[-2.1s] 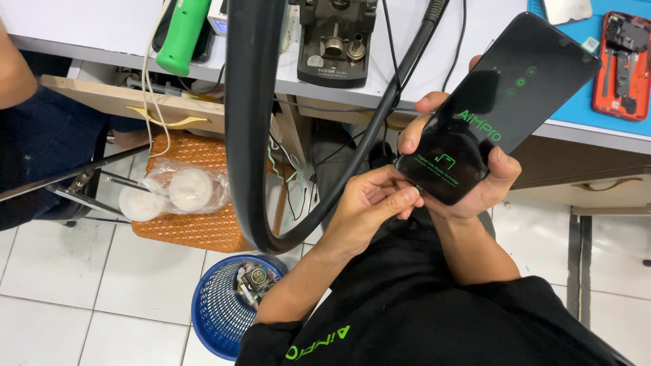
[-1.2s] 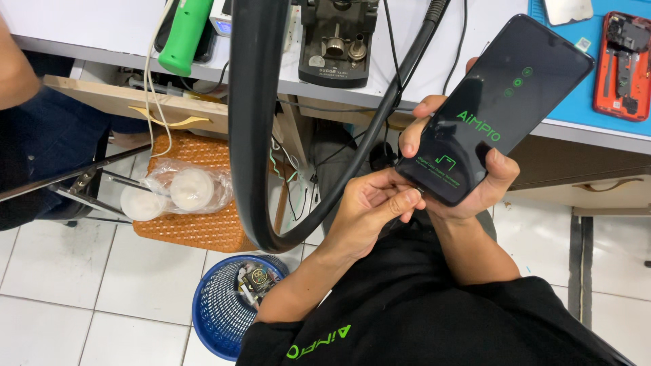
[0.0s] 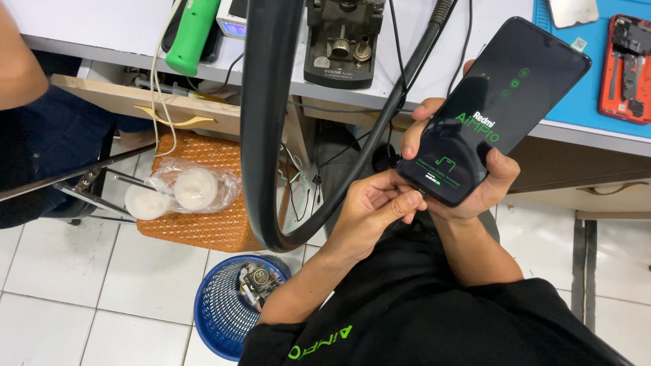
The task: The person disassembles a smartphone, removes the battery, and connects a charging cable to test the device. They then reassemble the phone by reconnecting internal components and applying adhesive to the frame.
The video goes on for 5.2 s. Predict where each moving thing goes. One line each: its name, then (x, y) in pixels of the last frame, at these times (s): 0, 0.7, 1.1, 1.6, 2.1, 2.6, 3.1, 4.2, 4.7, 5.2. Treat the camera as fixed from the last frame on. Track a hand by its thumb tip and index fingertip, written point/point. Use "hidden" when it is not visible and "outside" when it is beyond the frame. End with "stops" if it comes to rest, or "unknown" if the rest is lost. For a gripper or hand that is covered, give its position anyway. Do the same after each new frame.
smartphone with exposed back: (493, 112) (490, 114) (488, 114) (480, 115) (478, 118) (474, 119) (466, 121) (474, 123) (433, 126) (388, 135)
black charging cable: (419, 196) (416, 198) (415, 199) (413, 199) (412, 203) (409, 206) (406, 215) (403, 217) (378, 221) (366, 221)
left hand: (419, 201)/(421, 200) (418, 204)/(419, 202) (417, 204)/(417, 204) (414, 205)/(417, 201) (411, 206)/(414, 203) (407, 212)/(413, 206) (405, 209)/(393, 207) (392, 198)/(377, 220) (375, 207)/(355, 228) (343, 206)/(333, 226)
right hand: (498, 155)/(471, 77) (496, 156)/(466, 82) (494, 156)/(464, 82) (490, 156)/(459, 80) (487, 159)/(452, 82) (484, 164)/(449, 83) (479, 162)/(436, 88) (476, 172)/(441, 90) (445, 168)/(407, 94) (404, 179)/(344, 155)

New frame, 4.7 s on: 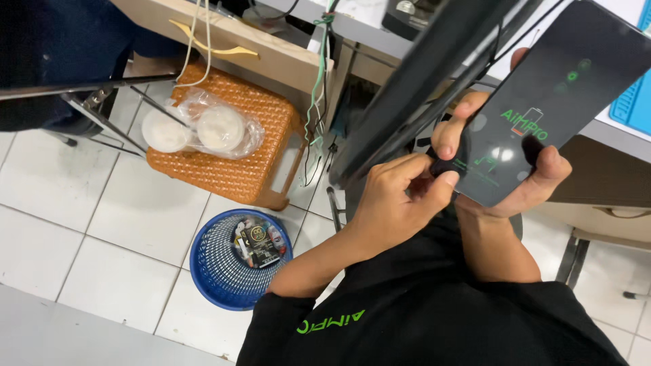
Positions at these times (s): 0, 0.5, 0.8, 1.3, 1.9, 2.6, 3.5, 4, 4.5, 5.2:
smartphone with exposed back: (545, 104) (508, 102) (523, 102) (540, 107) (545, 110) (530, 103) (526, 103) (522, 104) stops
black charging cable: (451, 198) (436, 196) (427, 194) (435, 195) (441, 196) (428, 195) (424, 195) stops
left hand: (451, 183)/(421, 201) (416, 175)/(395, 194) (415, 175)/(399, 191) (417, 174)/(413, 193) (423, 180)/(416, 194) (418, 180)/(405, 195) (416, 179)/(402, 194) stops
right hand: (551, 154)/(517, 62) (515, 156)/(434, 118) (530, 154)/(508, 65) (542, 160)/(518, 67) (546, 161)/(520, 66) (537, 155)/(517, 62) (532, 155)/(513, 63) (528, 155)/(506, 65) (524, 156)/(500, 67) (524, 155)/(499, 64)

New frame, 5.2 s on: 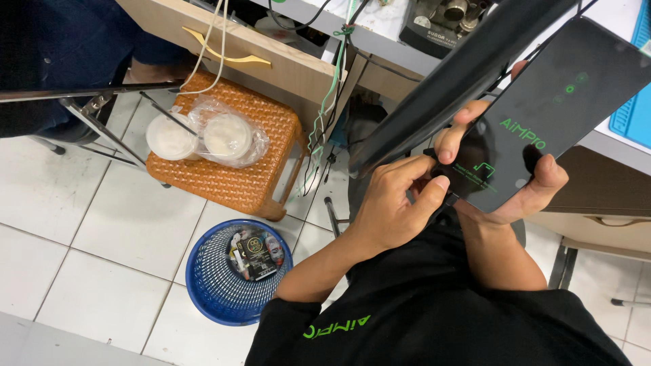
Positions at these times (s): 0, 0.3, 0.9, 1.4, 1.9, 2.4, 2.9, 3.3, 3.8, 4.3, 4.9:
right hand: (549, 163)/(519, 78) (547, 163)/(516, 80) (547, 163)/(515, 79) (543, 162)/(513, 81) (543, 163)/(504, 86) (542, 164)/(509, 83) (544, 164)/(506, 84) (541, 164)/(512, 81) (541, 164)/(509, 83) (539, 163)/(506, 83) (539, 162)/(501, 86)

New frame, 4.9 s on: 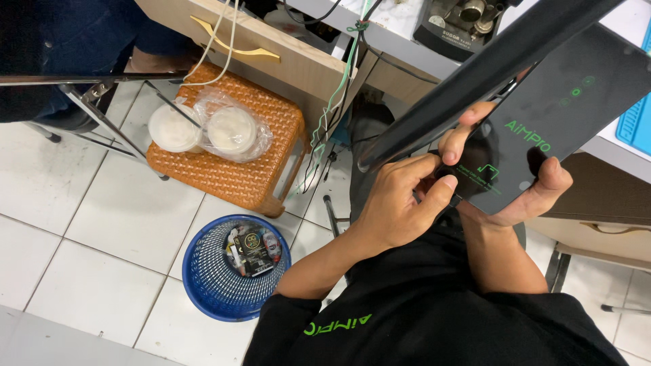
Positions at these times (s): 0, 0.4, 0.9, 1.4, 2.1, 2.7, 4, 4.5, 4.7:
smartphone with exposed back: (548, 117) (548, 116) (548, 117) (548, 117) (550, 118) (589, 110) (580, 110) stops
black charging cable: (454, 201) (454, 200) (454, 200) (454, 201) (455, 202) (471, 186) stops
left hand: (450, 184)/(433, 200) (453, 185)/(432, 200) (452, 184)/(433, 200) (452, 183)/(432, 200) (454, 185)/(432, 200) (483, 195)/(476, 183) (479, 187)/(463, 204) (478, 189)/(465, 202) (479, 189)/(466, 200)
right hand: (555, 166)/(518, 89) (554, 167)/(517, 89) (553, 168)/(515, 92) (555, 168)/(517, 90) (556, 169)/(525, 88) (594, 158)/(569, 116) (587, 158)/(560, 117) stops

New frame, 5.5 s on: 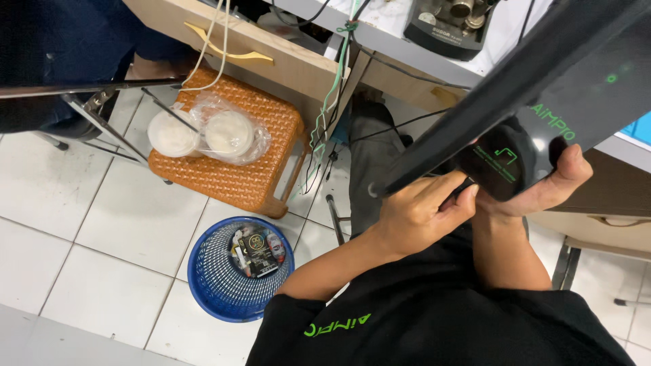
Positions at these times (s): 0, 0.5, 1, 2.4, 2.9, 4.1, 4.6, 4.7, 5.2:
smartphone with exposed back: (567, 105) (617, 112) outside outside outside outside outside outside outside
black charging cable: (460, 187) (485, 196) (405, 197) hidden hidden hidden hidden hidden hidden
left hand: (469, 189)/(466, 192) (498, 196)/(490, 193) (410, 203)/(402, 207) (492, 203)/(455, 193) (536, 208)/(491, 194) (596, 213)/(586, 206) outside outside outside
right hand: (577, 155)/(547, 114) (619, 160)/(582, 73) outside outside outside outside outside outside outside

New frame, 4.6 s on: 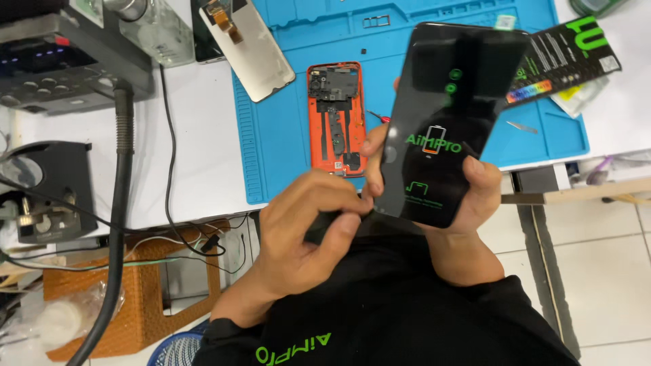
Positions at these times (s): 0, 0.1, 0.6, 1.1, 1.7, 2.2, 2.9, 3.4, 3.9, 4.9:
smartphone with exposed back: (446, 124) (425, 133) (378, 117) (358, 151) (362, 154) (360, 158) (356, 165) (373, 144) (326, 142) (349, 130)
thin metal pry pick: (433, 131) (433, 131) (433, 131) (433, 131) (433, 131) (433, 131) (433, 131) (433, 131) (433, 131) (427, 150)
left hand: (360, 222)/(368, 219) (354, 216)/(361, 205) (376, 187)/(371, 138) (350, 163)/(354, 137) (364, 185)/(362, 172) (364, 190)/(360, 179) (351, 186)/(353, 168) (376, 174)/(366, 136) (321, 171)/(311, 130) (350, 171)/(334, 122)
right hand: (469, 167)/(401, 93) (453, 171)/(381, 111) (372, 167)/(392, 88) (383, 176)/(404, 119) (379, 134)/(378, 145) (373, 137)/(373, 150) (414, 140)/(413, 127) (426, 143)/(378, 138) (496, 127)/(502, 97) (430, 157)/(431, 159)

